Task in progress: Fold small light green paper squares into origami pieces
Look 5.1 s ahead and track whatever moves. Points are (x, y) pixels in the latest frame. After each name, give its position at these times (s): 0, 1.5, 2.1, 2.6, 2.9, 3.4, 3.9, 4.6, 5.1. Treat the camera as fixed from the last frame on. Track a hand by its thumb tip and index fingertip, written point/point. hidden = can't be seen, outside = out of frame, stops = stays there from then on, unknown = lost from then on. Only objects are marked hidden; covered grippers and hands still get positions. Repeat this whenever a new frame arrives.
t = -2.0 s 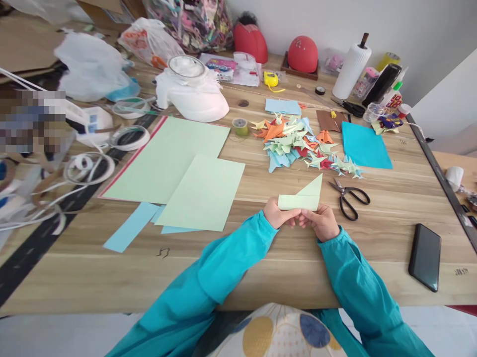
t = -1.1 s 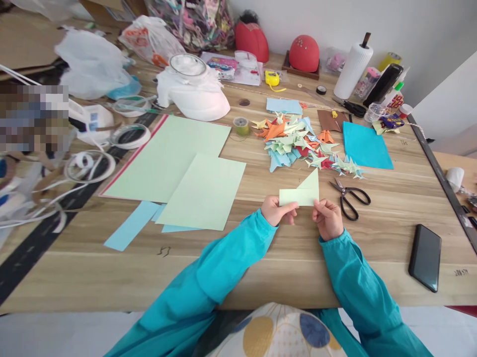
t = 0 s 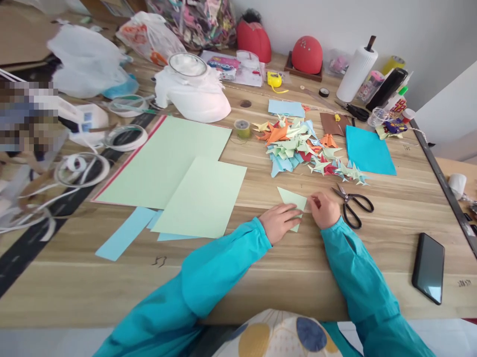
small light green paper square: (294, 201) (294, 202) (295, 202) (295, 204) (294, 202) (297, 189) (290, 196) (291, 197) (294, 197)
left hand: (293, 225)/(302, 221) (296, 222)/(301, 208) (296, 222)/(301, 209) (299, 229)/(299, 209) (298, 231)/(299, 209) (288, 211)/(274, 182) (284, 206)/(289, 208) (277, 205)/(280, 206) (284, 208)/(290, 209)
right hand: (310, 200)/(309, 199) (301, 210)/(304, 200) (296, 229)/(301, 218) (305, 230)/(303, 226) (301, 201)/(304, 193) (308, 191)/(314, 192) (299, 202)/(301, 194) (296, 207)/(290, 208) (293, 209)/(288, 209)

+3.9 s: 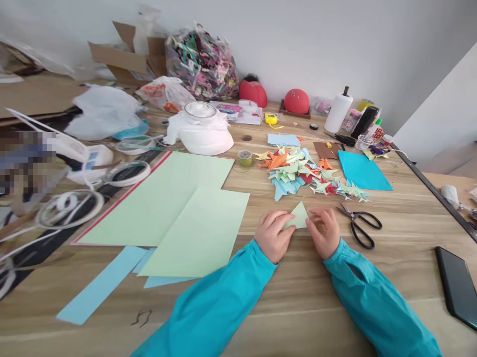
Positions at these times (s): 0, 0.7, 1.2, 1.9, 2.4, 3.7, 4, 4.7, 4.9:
small light green paper square: (297, 216) (298, 217) (301, 217) (289, 214) (302, 211) (293, 219) (290, 215) (285, 209) (283, 207)
black-handled scissors: (359, 221) (359, 221) (359, 221) (359, 221) (359, 221) (360, 216) (360, 216) (326, 235) (323, 249)
left hand: (293, 228)/(298, 229) (285, 227)/(287, 229) (292, 230)/(298, 230) (278, 222)/(284, 225) (275, 219)/(280, 222) (297, 232)/(296, 213) (295, 227)/(294, 207) (290, 221)/(285, 201) (287, 217)/(282, 198)
right hand: (308, 221)/(308, 213) (305, 228)/(298, 230) (301, 230)/(296, 231) (316, 220)/(314, 223) (316, 219)/(309, 218) (349, 219)/(347, 211) (360, 226)/(361, 218) (323, 241)/(312, 213) (325, 237)/(299, 242)

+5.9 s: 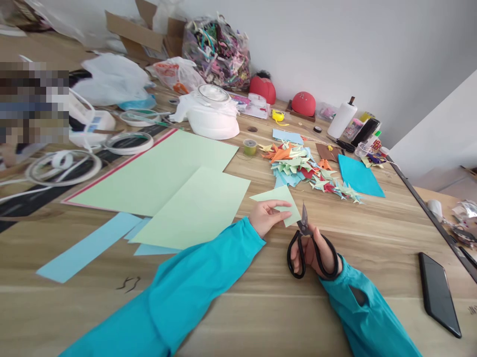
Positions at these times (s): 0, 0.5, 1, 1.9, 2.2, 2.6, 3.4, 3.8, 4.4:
small light green paper square: (282, 200) (281, 200) (281, 201) (283, 201) (280, 199) (283, 203) (287, 208) (286, 206) (290, 211)
black-handled scissors: (310, 245) (310, 244) (312, 245) (320, 243) stops
left hand: (294, 214)/(292, 206) (294, 216)/(291, 207) (292, 216)/(290, 208) (287, 213)/(288, 199) (286, 206)/(287, 202) (287, 206)/(290, 210) (296, 219)/(284, 216) (294, 216)/(282, 214) (291, 211)/(292, 206)
right hand: (314, 227)/(295, 221) (317, 227)/(293, 235) (323, 226)/(299, 236) (330, 221)/(299, 215) (328, 223)/(295, 220) (322, 221)/(297, 230) (321, 222)/(299, 238) (325, 221)/(302, 235) (322, 221)/(301, 229)

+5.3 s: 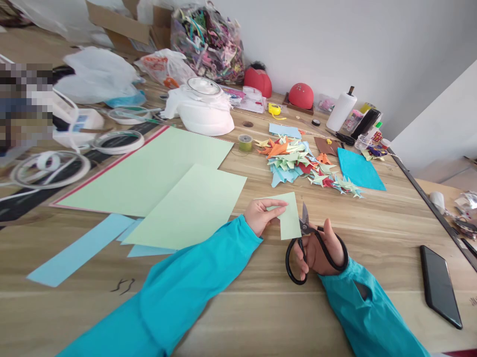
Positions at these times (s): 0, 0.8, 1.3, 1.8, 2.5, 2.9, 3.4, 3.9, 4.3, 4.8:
small light green paper square: (287, 210) (287, 211) (291, 218) (289, 220) (290, 224) (290, 220) (292, 226) (288, 227) (286, 242) (289, 239)
left hand: (290, 209)/(288, 204) (290, 209)/(287, 204) (290, 210)/(289, 205) (290, 213)/(287, 209) (292, 217)/(288, 213) (291, 214)/(287, 209) (295, 220)/(291, 215) (281, 198)/(283, 196) (288, 228)/(289, 226) (290, 223)/(289, 222)
right hand: (323, 216)/(295, 225) (326, 215)/(296, 220) (322, 217)/(295, 219) (321, 217)/(294, 220) (323, 217)/(295, 218) (328, 215)/(298, 219) (327, 216)/(298, 217) (326, 217)/(297, 221) (320, 226)/(292, 228) (322, 219)/(294, 223)

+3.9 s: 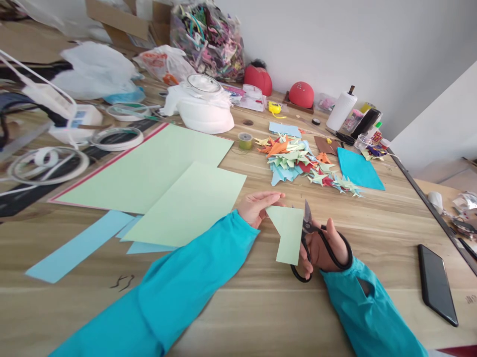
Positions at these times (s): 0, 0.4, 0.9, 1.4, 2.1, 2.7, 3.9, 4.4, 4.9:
small light green paper square: (287, 225) (285, 240) (288, 237) (287, 231) (290, 221) (294, 229) (303, 222) (295, 216) (294, 217)
black-handled scissors: (317, 242) (317, 249) (316, 245) (324, 234) (331, 219) (345, 219) stops
light green paper offcut strip: hidden hidden hidden hidden (293, 245) (288, 251) (208, 230) stops
left hand: (280, 196)/(282, 194) (287, 227)/(289, 224) (289, 222)/(289, 220) (286, 216)/(285, 216) (287, 216)/(288, 207) (293, 219)/(289, 214) (298, 211)/(287, 203) (298, 209)/(295, 203) (294, 208)/(294, 203)
right hand: (325, 216)/(297, 219) (319, 224)/(291, 227) (321, 217)/(293, 222) (336, 211)/(303, 209) (324, 220)/(330, 206) (316, 221)/(313, 213) (309, 228)/(308, 232) (300, 235)/(302, 234) (299, 236)/(301, 236)

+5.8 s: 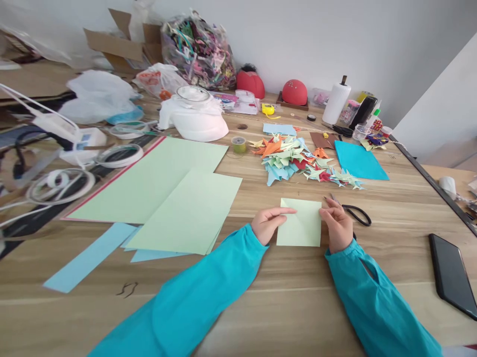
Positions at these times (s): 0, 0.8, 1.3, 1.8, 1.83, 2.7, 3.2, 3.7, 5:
small light green paper square: (300, 222) (296, 218) (292, 218) (291, 219) (291, 218) (291, 217) (291, 219) (293, 224) (295, 229)
left hand: (288, 218)/(294, 207) (279, 224)/(287, 225) (274, 221)/(281, 220) (270, 223)/(282, 224) (271, 223)/(282, 223) (275, 218)/(274, 201) (276, 220)/(278, 206) (294, 243)/(299, 232) (297, 265)/(297, 232)
right hand: (320, 210)/(321, 216) (319, 218)/(308, 209) (313, 233)/(299, 226) (310, 233)/(301, 227) (309, 233)/(301, 227) (306, 220)/(309, 222) (309, 224)/(310, 215) stops

